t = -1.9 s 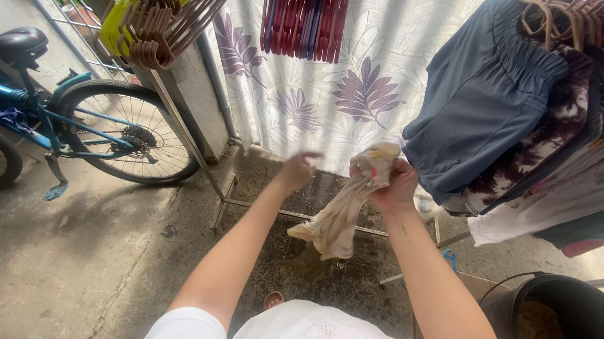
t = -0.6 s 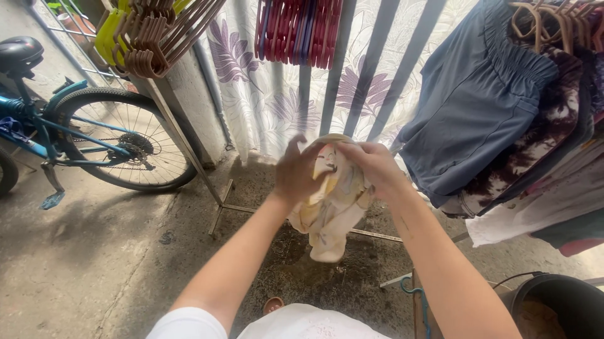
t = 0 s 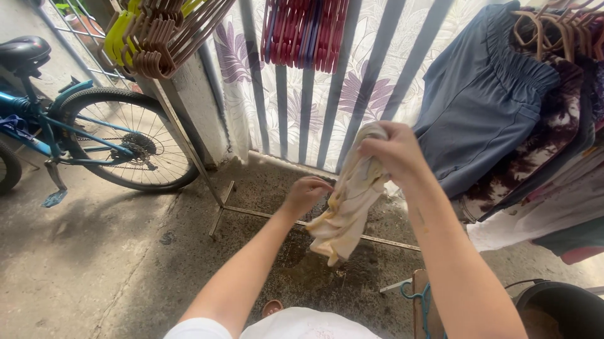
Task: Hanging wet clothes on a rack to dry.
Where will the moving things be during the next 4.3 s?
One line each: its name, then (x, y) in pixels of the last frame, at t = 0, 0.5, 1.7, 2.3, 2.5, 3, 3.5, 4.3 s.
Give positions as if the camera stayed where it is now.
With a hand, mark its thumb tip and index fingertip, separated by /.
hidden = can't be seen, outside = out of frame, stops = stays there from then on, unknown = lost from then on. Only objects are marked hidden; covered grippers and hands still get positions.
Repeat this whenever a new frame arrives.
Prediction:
cream and yellow patterned shirt: (351, 200) (335, 205) (219, 192) (217, 179) (249, 186) (290, 191) (312, 195) (349, 191)
brown plastic hanger: hidden hidden hidden outside outside (353, 144) (382, 164) (390, 135)
left hand: (323, 187)/(332, 190) (272, 177)/(283, 164) (216, 134)/(224, 110) (212, 127)/(216, 98) (236, 135)/(240, 97) (295, 142)/(306, 114) (336, 146)/(350, 115) (366, 116)/(362, 121)
right hand: (362, 146)/(359, 139) (392, 159)/(401, 152) (232, 60)/(232, 53) (246, 3)/(243, 15) (271, 24)/(272, 25) (394, 175)/(392, 175) (425, 183)/(427, 183) (379, 220)/(391, 208)

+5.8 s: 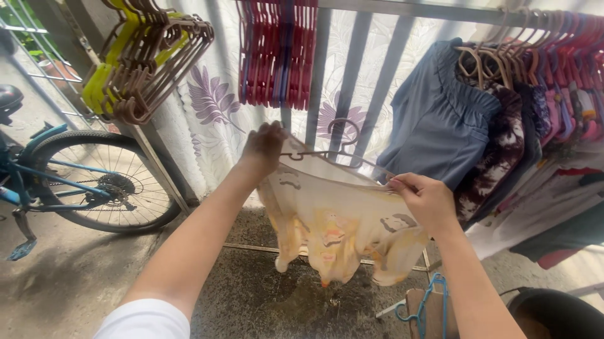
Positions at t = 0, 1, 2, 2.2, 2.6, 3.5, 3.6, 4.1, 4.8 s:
cream and yellow patterned shirt: (335, 221) (390, 164) (394, 220) stops
orange top: (533, 334) (533, 334) (533, 334) (533, 334) (533, 334) outside outside outside outside
brown plastic hanger: (335, 160) (450, 66) (425, 76) stops
left hand: (276, 157)/(286, 139) (363, 81)/(331, 53) (374, 165)/(371, 161) (397, 293)/(392, 290) outside/(459, 338) (478, 338)/(488, 330) outside/(535, 331) (501, 316)/(516, 285) outside
right hand: (391, 182)/(393, 177) (476, 108)/(479, 112) (436, 163)/(468, 142) (442, 262)/(458, 256) outside outside outside outside outside

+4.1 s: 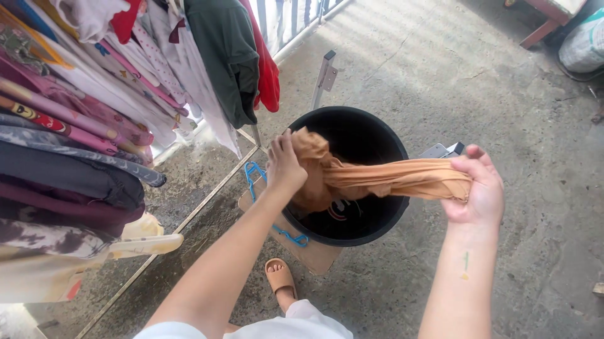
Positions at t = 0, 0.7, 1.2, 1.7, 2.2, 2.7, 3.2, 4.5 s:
orange top: (354, 177) (373, 185) (360, 194) (340, 184) (405, 183) (312, 203) (126, 313) outside
left hand: (300, 166)/(288, 131) (335, 172)/(333, 156) (290, 142)/(289, 143) (364, 107)/(367, 97) (334, 188)/(338, 146) (329, 169)/(325, 132) (186, 210)/(172, 159) outside
right hand: (458, 162)/(473, 150) (478, 156)/(484, 160) (503, 167)/(511, 172) (370, 165)/(368, 152) (521, 134)/(511, 112) (345, 204)/(374, 168) (312, 214)/(304, 163) outside

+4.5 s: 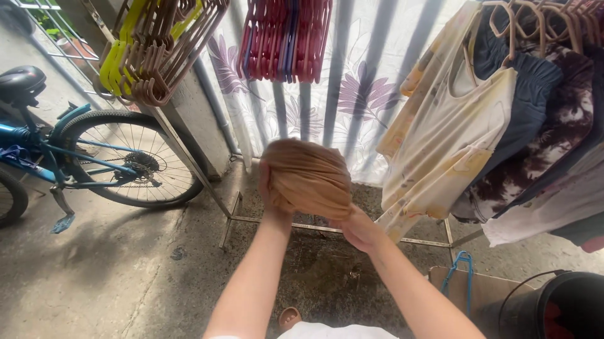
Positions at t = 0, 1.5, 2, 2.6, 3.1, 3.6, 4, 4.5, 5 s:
orange top: (308, 179) (340, 184) (353, 177) (333, 159) (331, 170) (334, 166) (340, 172) (346, 176) (334, 204)
left hand: (256, 164)/(285, 153) (373, 216)/(377, 210) (371, 182)/(358, 157) (348, 135)/(349, 140) (361, 157)/(360, 157) (362, 147)/(354, 149) (364, 156)/(361, 162) (323, 144)/(325, 152) (325, 142)/(328, 147)
right hand: (338, 205)/(329, 191) (347, 202)/(356, 210) (380, 169)/(361, 158) (302, 190)/(309, 188) (297, 195)/(299, 193) (287, 185)/(285, 182) (292, 188)/(290, 181) (381, 171)/(379, 173) (364, 171)/(350, 167)

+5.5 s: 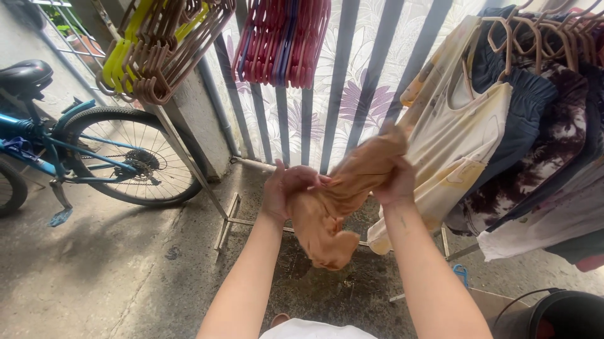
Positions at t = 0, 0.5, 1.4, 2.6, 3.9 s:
orange top: (340, 198) (350, 212) (309, 219) (382, 199) (338, 227)
left hand: (284, 161)/(312, 183) (316, 189)/(327, 181) (310, 183)/(308, 173) (346, 233)/(350, 237) (303, 228)/(311, 230)
right hand: (391, 152)/(377, 137) (402, 153)/(394, 164) (344, 176)/(334, 173) (424, 116)/(422, 114) (394, 148)/(392, 148)

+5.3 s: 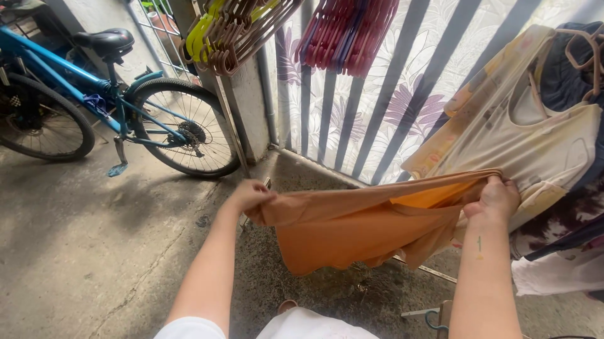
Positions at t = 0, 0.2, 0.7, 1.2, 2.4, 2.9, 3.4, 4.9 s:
orange top: (368, 226) (369, 232) (343, 240) (349, 239) (367, 219) (350, 202) (283, 175) (340, 206)
brown plastic hanger: hidden hidden hidden hidden hidden hidden outside (433, 169)
left hand: (274, 194)/(272, 194) (276, 230)/(274, 225) (355, 183)/(359, 171) (346, 228)/(353, 217) (359, 202)/(352, 188) (320, 144)/(316, 130) (280, 112)/(286, 90) (351, 155)/(349, 150)
right hand: (493, 167)/(492, 169) (491, 167)/(490, 168) (358, 188)/(356, 192) (370, 184)/(368, 185) (391, 157)/(392, 144) (379, 160)/(371, 158) (275, 19)/(286, 15) (494, 207)/(492, 197)

